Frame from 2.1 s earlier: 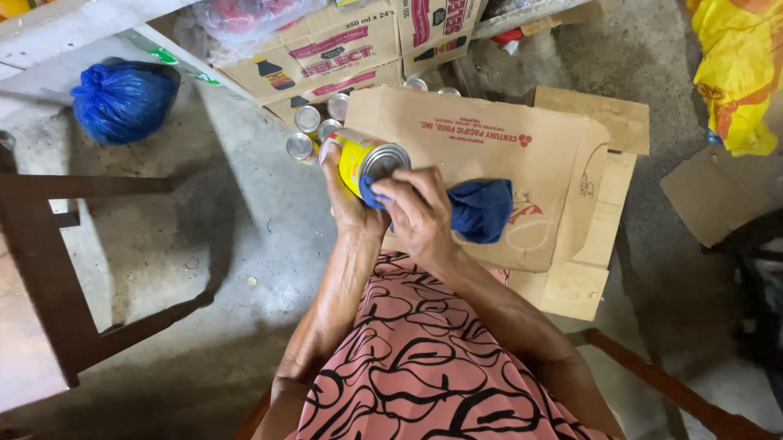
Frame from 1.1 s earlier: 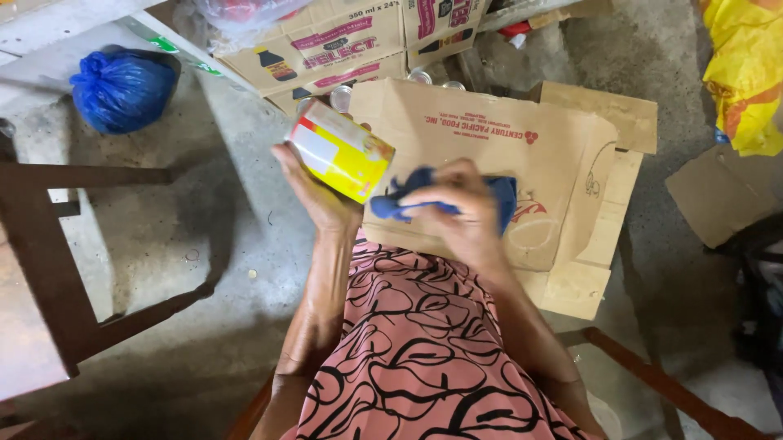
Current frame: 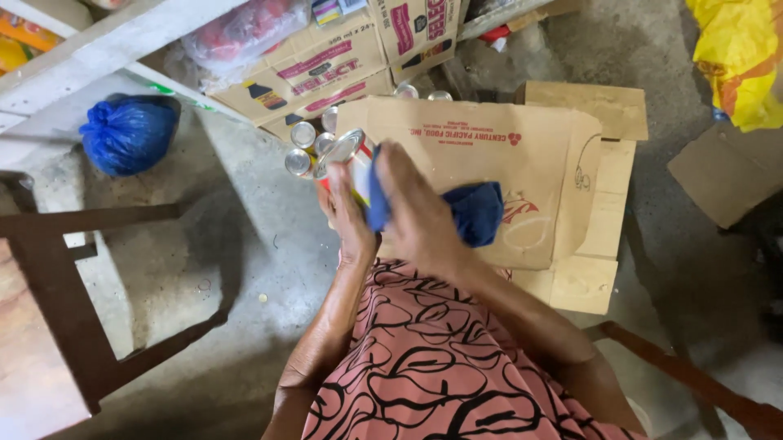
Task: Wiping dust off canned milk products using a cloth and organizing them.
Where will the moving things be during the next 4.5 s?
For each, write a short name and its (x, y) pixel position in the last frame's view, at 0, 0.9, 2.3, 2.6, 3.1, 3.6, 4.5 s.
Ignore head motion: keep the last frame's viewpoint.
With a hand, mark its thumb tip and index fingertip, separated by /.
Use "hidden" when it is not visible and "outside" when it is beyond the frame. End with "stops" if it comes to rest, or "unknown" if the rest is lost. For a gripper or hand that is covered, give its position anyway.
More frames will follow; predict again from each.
yellow and red milk can: (351, 167) (394, 182) (385, 171) (409, 210) (402, 157) (399, 72) outside
blue cloth: (462, 210) (468, 222) (457, 214) (450, 209) (463, 225) (451, 229) (451, 229)
left hand: (345, 186)/(341, 165) (423, 203)/(379, 167) (391, 189)/(358, 144) (450, 243)/(397, 164) (393, 152)/(377, 149) (408, 68)/(363, 27) outside
right hand: (384, 219)/(379, 157) (429, 176)/(420, 151) (396, 189)/(409, 149) (416, 213)/(415, 179) (426, 193)/(425, 169) (437, 217)/(435, 189) outside

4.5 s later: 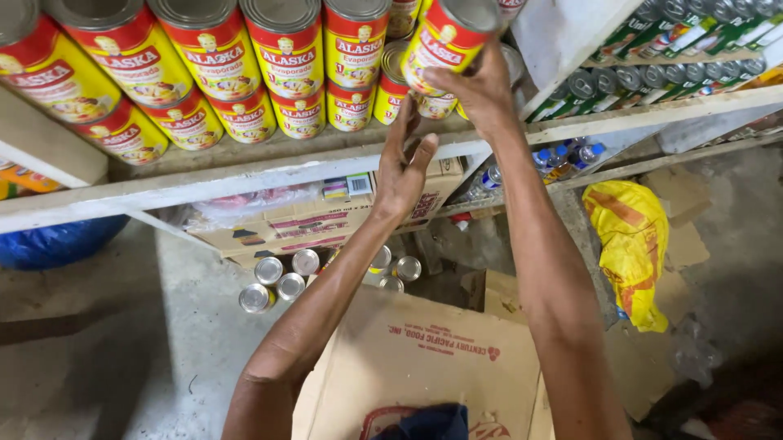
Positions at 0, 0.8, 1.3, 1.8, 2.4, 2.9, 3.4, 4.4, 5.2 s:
yellow and red milk can: (448, 43) (415, 41) (428, 53) hidden hidden hidden hidden hidden hidden
yellow and red milk can: (257, 298) (257, 298) (257, 298) (240, 319) (268, 303) (259, 323) (274, 395) (395, 390) (393, 379)
blue cloth: (426, 424) (426, 424) (426, 424) (426, 424) (426, 424) (426, 424) (426, 424) (488, 419) (463, 393)
left hand: (433, 144)/(410, 100) (434, 123)/(394, 84) (413, 142)/(391, 100) (257, 326)/(228, 319) (278, 307)/(251, 293) (275, 318)/(245, 321) (254, 400)/(213, 375) (411, 399)/(378, 352) (414, 395)/(380, 349)
right hand: (428, 81)/(453, 30) (407, 75)/(430, 12) (458, 70)/(469, 57) (435, 128)/(437, 125) (612, 377)/(605, 365) (590, 345)/(584, 339) (517, 377)/(517, 363) (557, 382)/(558, 376) (522, 336)/(527, 340)

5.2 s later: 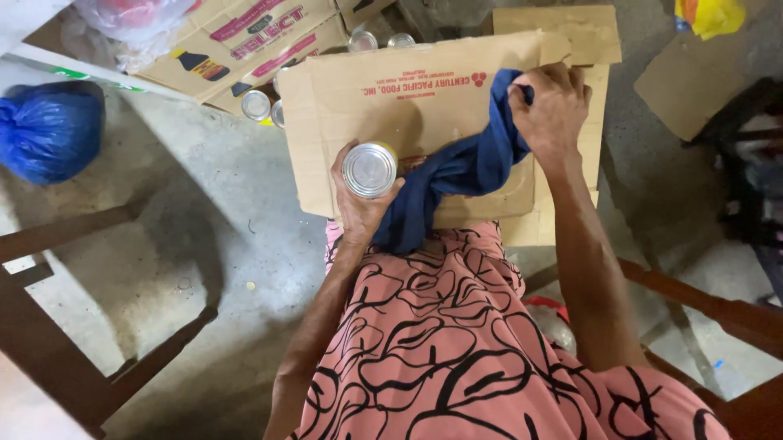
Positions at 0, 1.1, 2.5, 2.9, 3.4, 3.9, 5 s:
yellow and red milk can: (371, 170) (358, 166) (347, 166) (343, 175) (342, 174) (315, 158) hidden
blue cloth: (455, 169) (416, 157) (392, 193) (392, 181) (397, 173) (386, 156) (378, 174)
left hand: (402, 183)/(349, 146) (306, 156)/(357, 146) (289, 139)/(329, 138) (287, 145)/(333, 136) (324, 154)/(324, 131) (316, 154)/(305, 133) (309, 158)/(317, 139)
right hand: (515, 91)/(521, 91) (404, 226)/(401, 219) (362, 168)/(362, 123) (375, 200)/(370, 132) (349, 151)/(346, 124) (329, 158)/(337, 102) (329, 173)/(304, 133)

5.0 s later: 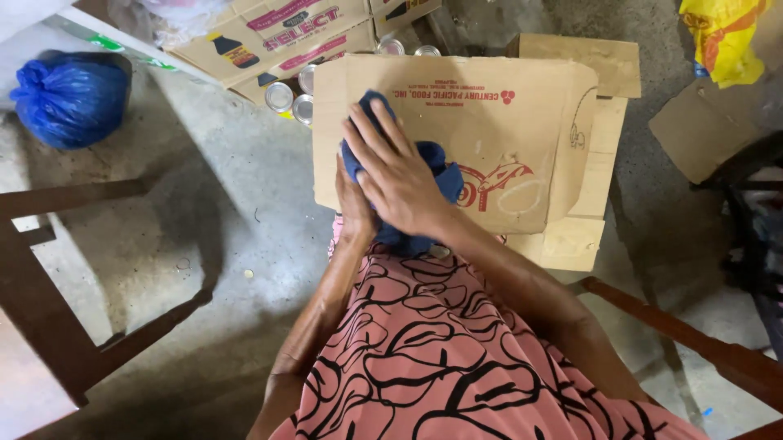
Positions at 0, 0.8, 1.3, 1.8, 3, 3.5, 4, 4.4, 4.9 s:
yellow and red milk can: hidden (394, 169) (378, 148) (413, 182) (353, 152) (337, 143) (337, 143) (328, 142) (365, 154)
blue cloth: (410, 175) (414, 192) (416, 195) (419, 224) (402, 172) (385, 174) (388, 165) (398, 171) (412, 193)
left hand: (344, 151)/(351, 135) (375, 154)/(365, 125) (381, 147)/(355, 115) (426, 195)/(403, 122) (318, 141)/(352, 135) (295, 135)/(336, 121) (295, 135)/(340, 122) (308, 127)/(329, 124) (395, 167)/(344, 130)
right hand: (361, 168)/(344, 126) (400, 113)/(386, 108) (378, 153)/(400, 108) (431, 129)/(410, 139) (364, 174)/(371, 147) (366, 185)/(369, 147) (369, 202)/(369, 165) (373, 213)/(377, 188) (376, 199)/(383, 181)

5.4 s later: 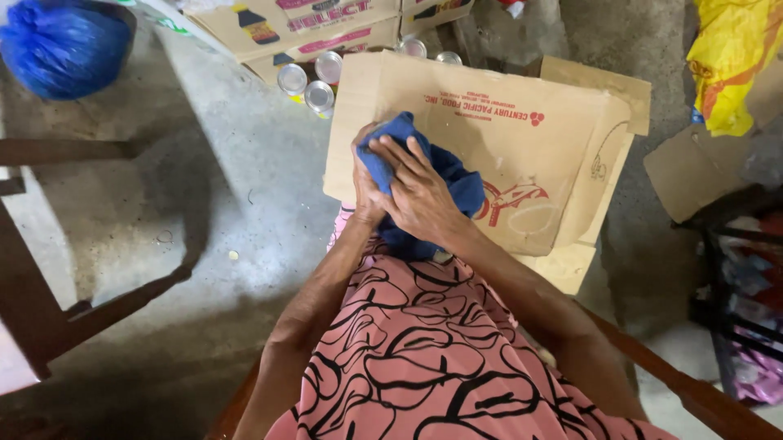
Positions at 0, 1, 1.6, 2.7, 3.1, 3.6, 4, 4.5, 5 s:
blue cloth: (422, 181) (405, 209) (409, 196) (421, 185) (411, 202) (423, 188) (410, 203) (423, 199) (417, 215)
left hand: (410, 167)/(371, 121) (418, 167)/(377, 126) (407, 161)/(370, 125) (400, 159)/(370, 123) (409, 160)/(372, 127) (407, 162)/(371, 127) (398, 157)/(371, 130) (413, 160)/(372, 129) (414, 160)/(376, 128)
right hand: (364, 192)/(379, 171) (397, 197)/(417, 171) (380, 201)/(398, 174) (367, 201)/(382, 174) (386, 166)/(414, 146) (369, 203)/(386, 181) (394, 156)/(411, 138) (406, 122)/(406, 112) (389, 160)/(388, 156)

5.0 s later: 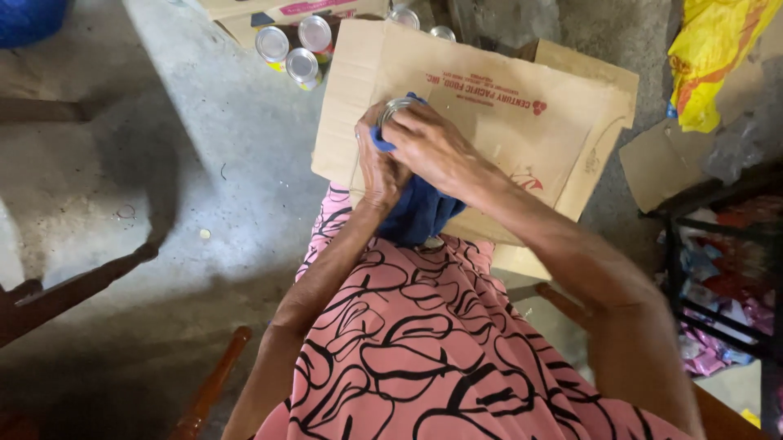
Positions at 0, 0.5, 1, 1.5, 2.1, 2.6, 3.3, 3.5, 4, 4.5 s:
yellow and red milk can: (396, 122) (400, 117) (388, 111) (409, 132) (456, 125) (465, 138) (480, 154) (456, 131) (443, 152) (465, 178)
blue cloth: (420, 198) (421, 195) (446, 177) (453, 174) (435, 186) (440, 193) (451, 209) (442, 192) (439, 204) (448, 221)
left hand: (421, 141)/(387, 102) (431, 132)/(394, 93) (342, 65)/(371, 74) (399, 104)/(424, 110) (440, 94)/(446, 53) (472, 123)/(460, 69) (493, 160)/(488, 97) (464, 102)/(459, 70) (427, 121)/(440, 78) (494, 201)/(462, 121)
right hand: (396, 138)/(396, 134) (402, 131)/(402, 126) (496, 181)/(496, 183) (432, 150)/(440, 100) (436, 127)/(462, 88) (490, 110)/(468, 103) (512, 112)/(467, 104) (443, 152)/(483, 106) (472, 133)/(447, 124) (491, 121)/(455, 126)

